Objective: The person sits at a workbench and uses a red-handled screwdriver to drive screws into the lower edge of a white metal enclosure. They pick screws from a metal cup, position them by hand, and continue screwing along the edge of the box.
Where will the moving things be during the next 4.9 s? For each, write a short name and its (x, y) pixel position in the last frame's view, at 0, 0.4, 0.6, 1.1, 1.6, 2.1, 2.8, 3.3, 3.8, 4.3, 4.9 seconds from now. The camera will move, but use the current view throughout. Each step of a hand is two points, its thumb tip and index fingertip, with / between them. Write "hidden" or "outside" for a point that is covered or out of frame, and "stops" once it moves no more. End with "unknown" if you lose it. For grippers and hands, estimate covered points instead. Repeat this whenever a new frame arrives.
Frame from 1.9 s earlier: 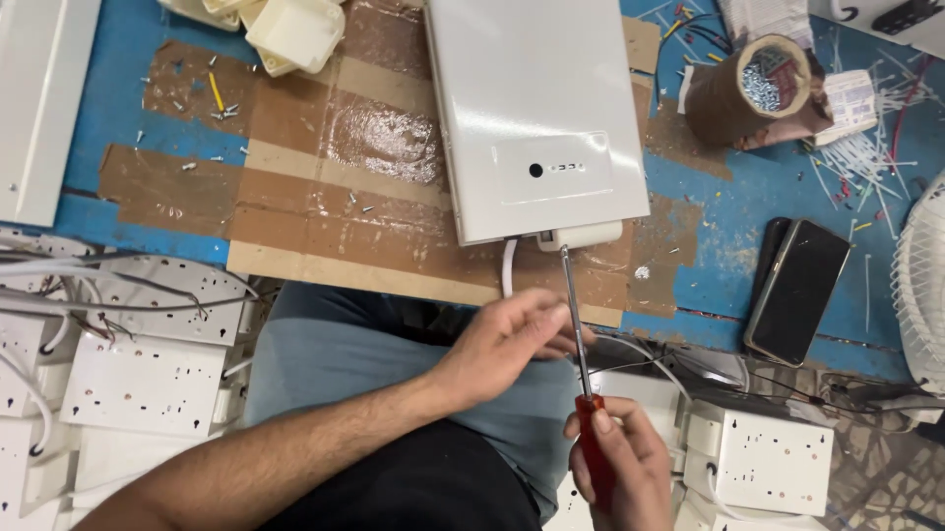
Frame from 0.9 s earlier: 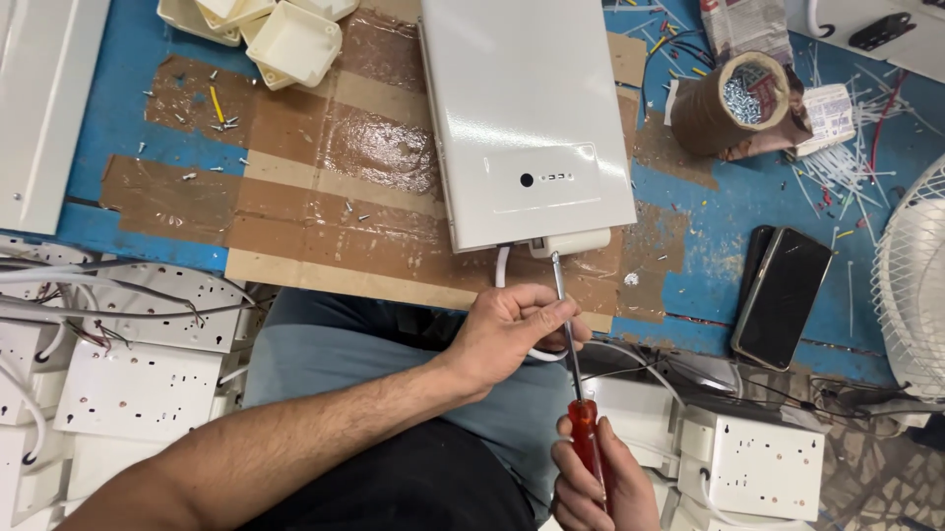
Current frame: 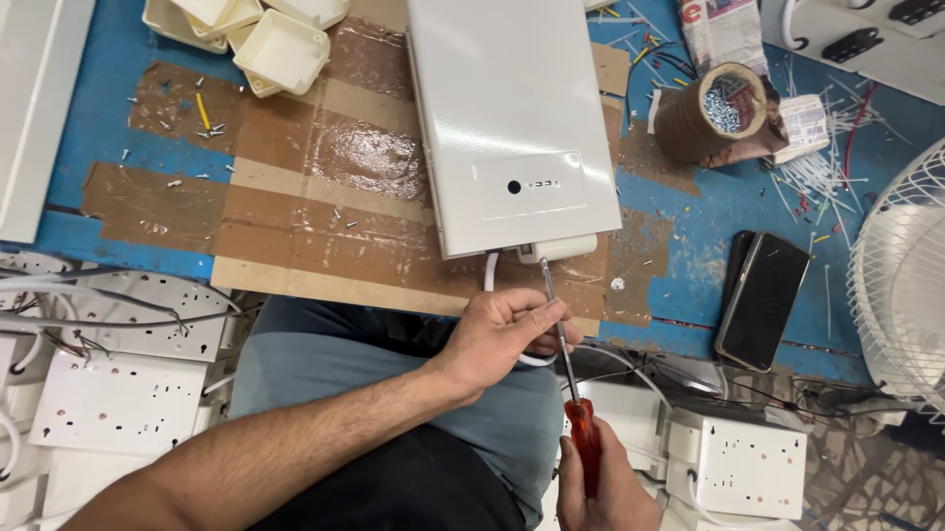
right hand: (582, 442)/(568, 428) (589, 437)/(558, 431) (576, 437)/(556, 425) (590, 430)/(543, 431) (596, 424)/(548, 422) (600, 433)/(555, 440) (590, 432)/(556, 428) (595, 431)/(554, 455) (596, 430)/(566, 457) (591, 439)/(550, 451) (597, 435)/(549, 448)

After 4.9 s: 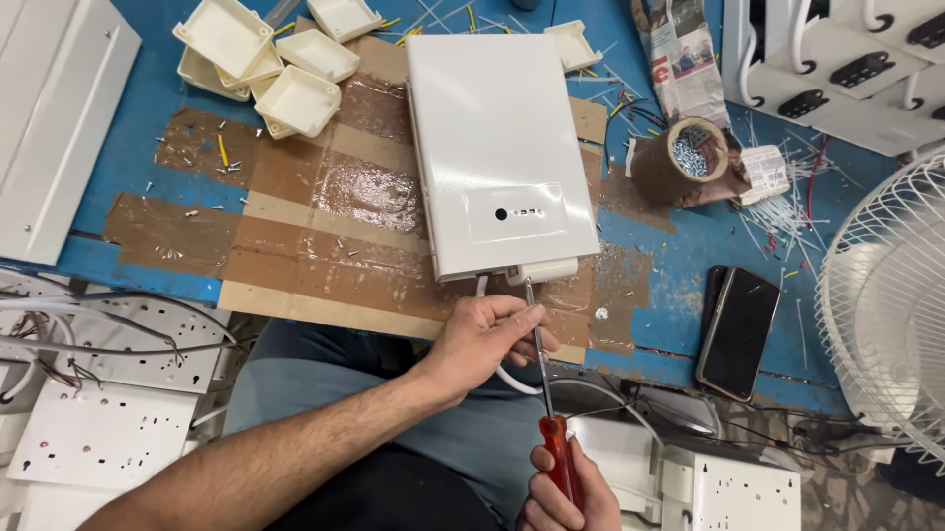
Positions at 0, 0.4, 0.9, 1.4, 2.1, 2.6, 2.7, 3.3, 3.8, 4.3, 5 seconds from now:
left hand: (537, 310)/(549, 328) (528, 309)/(543, 326) (527, 315)/(539, 331) (533, 319)/(540, 338) (515, 98)/(496, 75) (534, 63)/(486, 49) (532, 64)/(486, 53) (530, 61)/(482, 50) (526, 55)/(480, 46) stops
right hand: (582, 445)/(536, 460) (564, 455)/(531, 457) (552, 452)/(548, 433) (550, 452)/(558, 431) (554, 441)/(572, 428) (587, 449)/(557, 438) (565, 443)/(565, 433) (558, 446)/(561, 437) (555, 444)/(551, 427) (570, 436)/(553, 427) (583, 416)/(558, 423)

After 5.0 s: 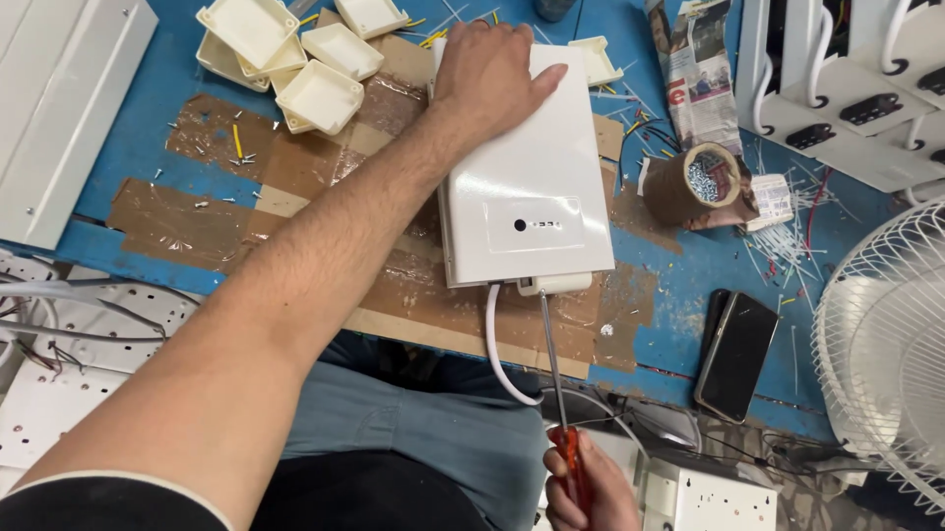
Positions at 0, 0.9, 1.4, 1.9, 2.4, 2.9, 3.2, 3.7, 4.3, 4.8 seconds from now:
red-handled screwdriver: (564, 428) (568, 428) (568, 428) (569, 423) (576, 424) (571, 421) (579, 416) (569, 416) (570, 420) (577, 419)
left hand: (561, 71)/(517, 57) (559, 71)/(517, 54) (557, 74)/(514, 56) (544, 258)/(523, 262) (550, 352)/(534, 281) (549, 346)/(533, 280) (548, 344)/(535, 284) (557, 326)/(560, 346) (558, 323)/(567, 344) (565, 335)/(567, 356)
right hand: (589, 434)/(562, 438) (566, 447)/(569, 434) (574, 440)/(572, 433) (583, 438)/(562, 424) (563, 433)/(587, 421) (590, 444)/(581, 417) (568, 430)/(590, 422) (603, 439)/(556, 430) (614, 462)/(556, 426) (618, 444)/(569, 423)

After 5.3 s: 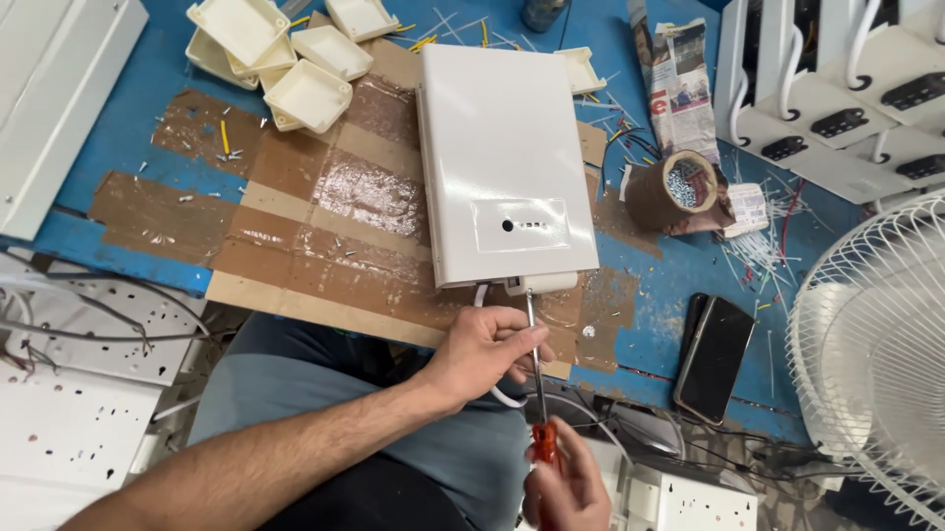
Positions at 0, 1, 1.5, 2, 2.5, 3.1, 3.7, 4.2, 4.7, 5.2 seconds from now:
red-handled screwdriver: (543, 425) (554, 429) (554, 429) (563, 429) (560, 432) (564, 437) (583, 432) (566, 434) (553, 433) (570, 430)
small silver screw: (529, 294) (538, 296) (538, 299) (542, 298) (543, 298) (545, 302) (555, 305) (553, 304) (546, 303) (545, 300)
left hand: (542, 330)/(545, 346) (545, 330)/(527, 291) (538, 322)/(529, 294) stops
right hand: (538, 457)/(568, 421) (588, 458)/(531, 457) (550, 450)/(579, 431) (572, 454)/(558, 441) (610, 450)/(542, 438) (610, 459)/(562, 437) (566, 449)/(575, 434) (588, 458)/(556, 440) (605, 455)/(541, 436) (562, 444)/(566, 433)

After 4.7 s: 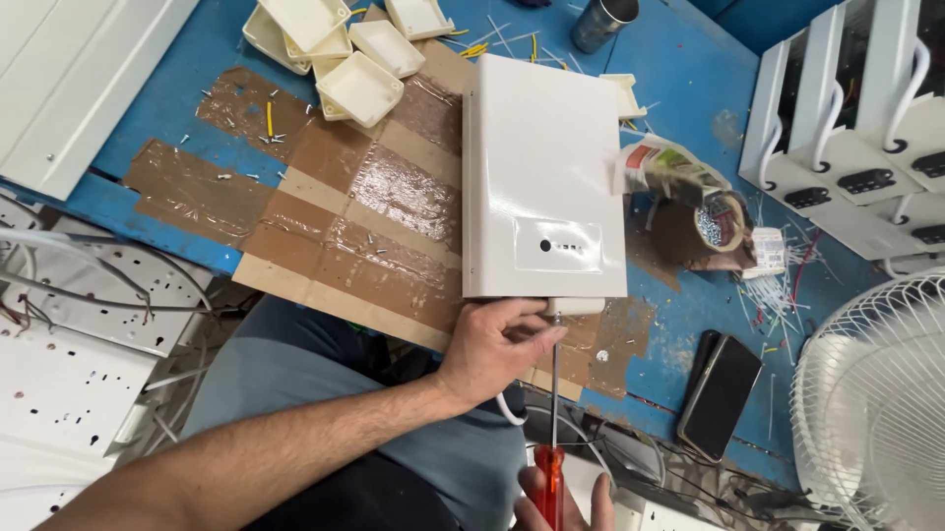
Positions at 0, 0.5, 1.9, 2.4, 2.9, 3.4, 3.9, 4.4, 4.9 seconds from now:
red-handled screwdriver: (552, 448) (569, 447) (559, 446) (571, 447) (557, 447) (566, 445) (573, 451) (565, 473) (545, 472)
small silver screw: (558, 317) (558, 314) (556, 313) (560, 316) (557, 318) (557, 318) (557, 320) (563, 323) (541, 337)
left hand: (558, 334)/(551, 313) (555, 332)/(549, 314) (551, 327)/(548, 308) (555, 330)/(550, 312) (557, 340)/(549, 308) (557, 338)/(547, 308) (555, 341)/(548, 311) (551, 341)/(541, 311) (529, 326)/(538, 332)
right hand: (603, 477)/(540, 450) (560, 461)/(564, 450) (558, 480)/(597, 464) (570, 479)/(583, 455) (591, 490)/(546, 472) (560, 481)/(586, 458) (563, 474)/(584, 462) (559, 503)/(576, 487) (539, 499)/(549, 481)

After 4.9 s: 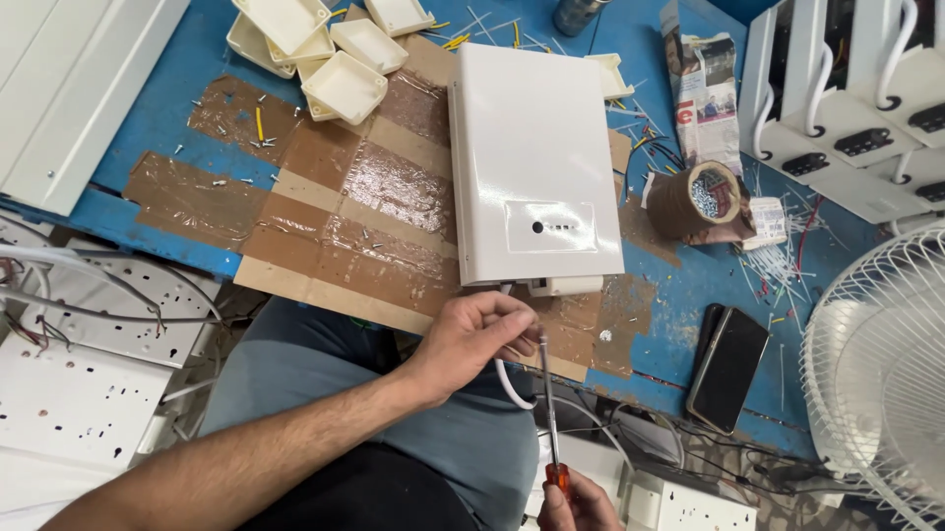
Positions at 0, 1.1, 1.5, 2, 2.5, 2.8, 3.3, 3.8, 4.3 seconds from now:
red-handled screwdriver: (557, 463) (554, 435) (553, 436) (537, 443) (537, 438) (530, 434) (534, 429) stops
small silver screw: (540, 329) (588, 320) (612, 337) (600, 344) (596, 347) (601, 339) (609, 339) (620, 339) (618, 338)
left hand: (524, 318)/(534, 324) (544, 381)/(543, 320) (547, 376)/(546, 328) (540, 379)/(540, 336) (543, 377)/(543, 332) (536, 373)/(537, 330) (533, 366)/(533, 319) stops
right hand: (552, 490)/(562, 472) (543, 453)/(539, 441) (527, 434)/(522, 429) (512, 440)/(507, 436) (509, 442)/(508, 429) (501, 436)/(501, 426) (504, 426)/(503, 416) (504, 420)/(506, 412) (505, 417)/(507, 408)

